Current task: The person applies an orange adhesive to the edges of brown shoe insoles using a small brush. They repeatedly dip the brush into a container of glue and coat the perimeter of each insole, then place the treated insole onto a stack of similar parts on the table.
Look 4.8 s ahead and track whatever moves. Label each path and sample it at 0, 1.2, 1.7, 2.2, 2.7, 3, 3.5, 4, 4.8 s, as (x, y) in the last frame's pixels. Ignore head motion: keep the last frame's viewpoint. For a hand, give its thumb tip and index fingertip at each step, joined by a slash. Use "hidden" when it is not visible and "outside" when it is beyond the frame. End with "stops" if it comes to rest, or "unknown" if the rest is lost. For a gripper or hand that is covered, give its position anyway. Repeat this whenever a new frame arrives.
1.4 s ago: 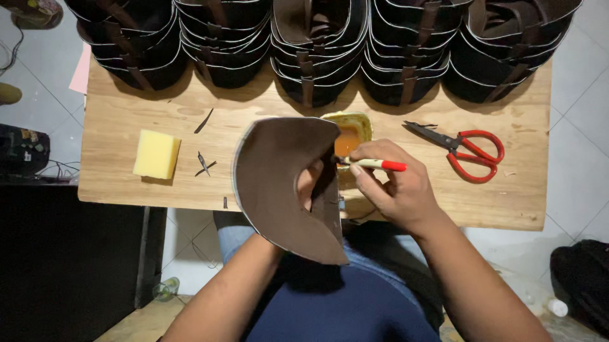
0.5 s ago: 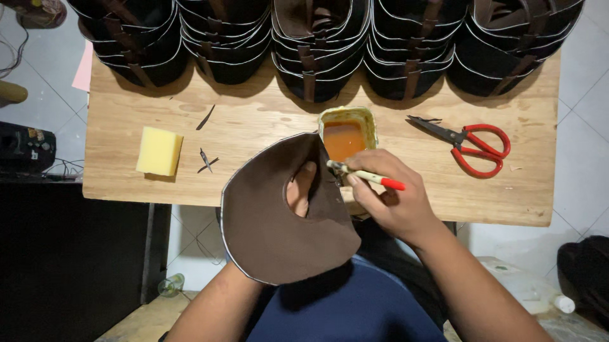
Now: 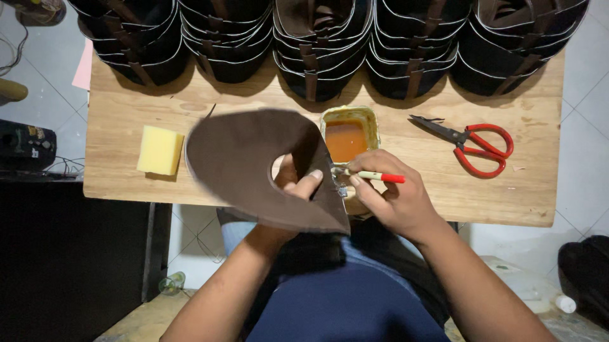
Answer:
brown and black shoe upper piece: (262, 171) (279, 151) (288, 146) (286, 143) (274, 148) (284, 151) (288, 152) (294, 154) (300, 169)
small glue brush with red-tipped handle: (371, 175) (381, 161) (372, 177) (377, 171) (388, 170) (388, 151) (382, 169) (385, 168) (408, 152)
left hand: (312, 169)/(313, 161) (315, 153)/(318, 154) (315, 159)/(315, 154) (307, 156)/(307, 165) (310, 160)/(312, 172) (324, 173)/(325, 174) (316, 166)/(311, 175) (313, 164)/(311, 153) (310, 169)/(320, 184)
right hand: (356, 182)/(357, 168) (364, 170)/(366, 153) (356, 183)/(357, 171) (361, 178)/(363, 161) (369, 177)/(369, 160) (372, 160)/(373, 142) (364, 177)/(364, 164) (369, 175)/(368, 165) (389, 160)/(387, 150)

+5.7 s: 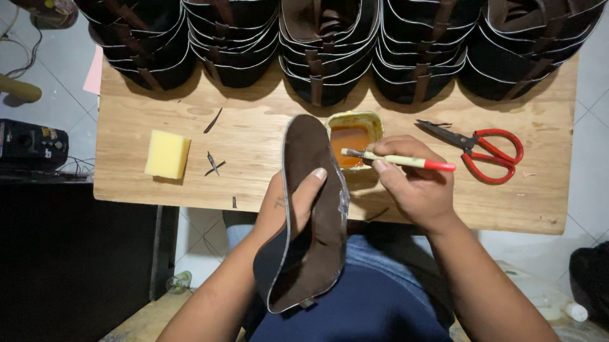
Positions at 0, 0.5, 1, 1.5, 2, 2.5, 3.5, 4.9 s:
brown and black shoe upper piece: (319, 209) (322, 211) (281, 182) (299, 186) (298, 176) (272, 218) (258, 201) (304, 239)
small glue brush with red-tipped handle: (398, 160) (393, 161) (392, 160) (392, 156) (407, 166) (375, 150) (397, 153) (376, 177)
left hand: (322, 171)/(332, 168) (322, 181)/(322, 151) (316, 184)/(331, 185) (329, 192)/(346, 202) (265, 139)/(245, 117) (317, 188)/(323, 168) (314, 191)/(309, 161) (314, 156)/(315, 140)
right hand: (380, 167)/(379, 150) (375, 170)/(373, 156) (376, 166)/(374, 151) (376, 164)/(374, 148) (388, 169)/(389, 146) (346, 187)/(376, 130) (381, 164)/(381, 153) (362, 190)/(364, 180)

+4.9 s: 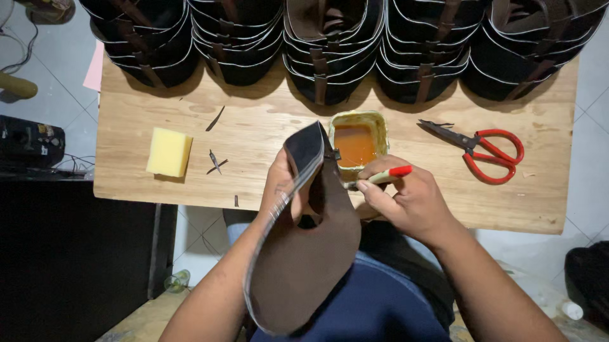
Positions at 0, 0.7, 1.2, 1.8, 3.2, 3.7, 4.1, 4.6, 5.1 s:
brown and black shoe upper piece: (306, 237) (290, 239) (287, 238) (309, 223) (319, 229) (316, 216) (319, 223) (313, 233) (322, 215)
small glue brush with red-tipped handle: (379, 177) (382, 186) (402, 153) (390, 181) (399, 172) (373, 173) (382, 183) (378, 140) (411, 165)
left hand: (317, 155)/(318, 139) (316, 153)/(315, 141) (322, 191)/(328, 165) (313, 165)/(297, 132) (327, 191)/(331, 168) (331, 191)/(330, 178) (323, 187)/(323, 154) (309, 210)/(315, 181) (322, 194)/(327, 171)
right hand: (364, 189)/(367, 179) (363, 190)/(363, 179) (383, 155)/(388, 138) (368, 185)/(369, 173) (379, 174)/(379, 163) (356, 174)/(357, 158) (365, 188)/(364, 178) (366, 145)/(368, 133) (390, 172)/(390, 158)

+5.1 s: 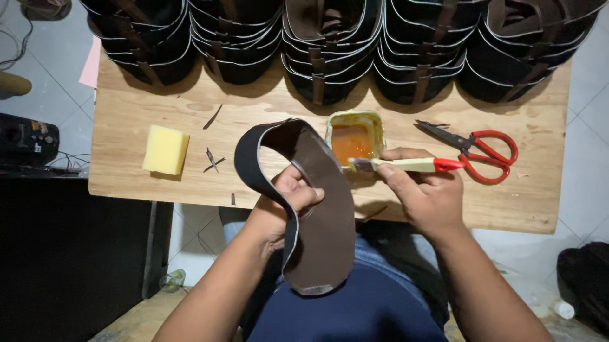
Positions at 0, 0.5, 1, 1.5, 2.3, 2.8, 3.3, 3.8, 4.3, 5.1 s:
brown and black shoe upper piece: (319, 214) (322, 213) (319, 199) (316, 210) (311, 213) (307, 211) (306, 217) (285, 217) (272, 189) (277, 193)
small glue brush with red-tipped handle: (407, 164) (397, 171) (399, 186) (408, 183) (409, 179) (408, 185) (378, 151) (386, 132) (423, 165) (413, 177)
left hand: (319, 193)/(324, 171) (324, 198)/(332, 169) (316, 180)/(320, 150) (324, 181)/(332, 168) (324, 186)/(335, 182) (319, 182)/(329, 178) (323, 189)/(333, 187) (290, 181)/(292, 208) (303, 197)/(291, 219) (310, 202)/(317, 223)
right hand: (386, 171)/(387, 157) (376, 175)/(376, 163) (379, 191)/(376, 183) (386, 183)/(386, 172) (394, 182)/(389, 171) (386, 191)/(386, 182) (365, 158)/(367, 143) (370, 140)/(375, 129) (406, 170)/(401, 162) (390, 184)/(391, 177)

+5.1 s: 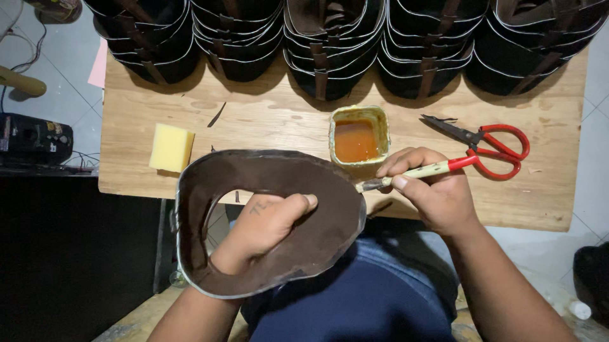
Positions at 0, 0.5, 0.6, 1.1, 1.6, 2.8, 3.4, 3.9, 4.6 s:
brown and black shoe upper piece: (281, 190) (280, 189) (281, 189) (281, 189) (276, 190) (304, 232) (298, 227) (300, 224) (303, 220)
small glue brush with red-tipped handle: (419, 173) (418, 167) (422, 165) (420, 169) (424, 158) (405, 183) (403, 177) (392, 215) (398, 227)
left hand: (313, 199)/(321, 220) (311, 197)/(324, 209) (312, 199)/(324, 208) (317, 201)/(330, 212) (312, 187)/(326, 207) (309, 189)/(325, 200) (296, 179)/(313, 181) (290, 176)/(315, 175) (289, 168)/(308, 161)
right hand: (395, 181)/(396, 174) (397, 170)/(396, 162) (403, 170)/(404, 161) (395, 175)/(397, 166) (398, 160)/(399, 150) (380, 182)/(381, 167) (386, 181)/(387, 160) (368, 212)/(368, 199) (375, 225)/(372, 217)

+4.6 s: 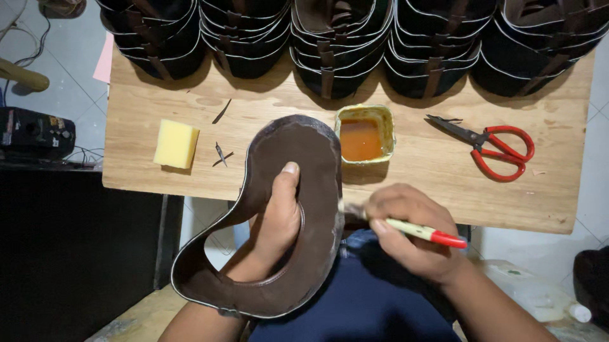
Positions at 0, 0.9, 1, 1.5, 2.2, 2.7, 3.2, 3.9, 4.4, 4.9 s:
brown and black shoe upper piece: (306, 219) (310, 218) (307, 213) (311, 208) (310, 153) (353, 35) outside outside outside hidden
small glue brush with red-tipped handle: (403, 226) (398, 217) (394, 231) (442, 145) (415, 141) stops
left hand: (294, 166)/(313, 159) (292, 161)/(321, 155) (287, 161)/(317, 158) (296, 157)/(321, 152) (278, 114)/(242, 88) (274, 119)/(273, 106) (280, 120)/(272, 113) (299, 163)/(291, 147) (296, 162)/(292, 149) (280, 132)/(274, 124)
right hand: (379, 224)/(376, 217) (378, 217)/(379, 202) (371, 228)/(371, 216) (430, 141)/(426, 139) (345, 255)/(354, 214) (387, 145)/(386, 121) outside outside outside unknown

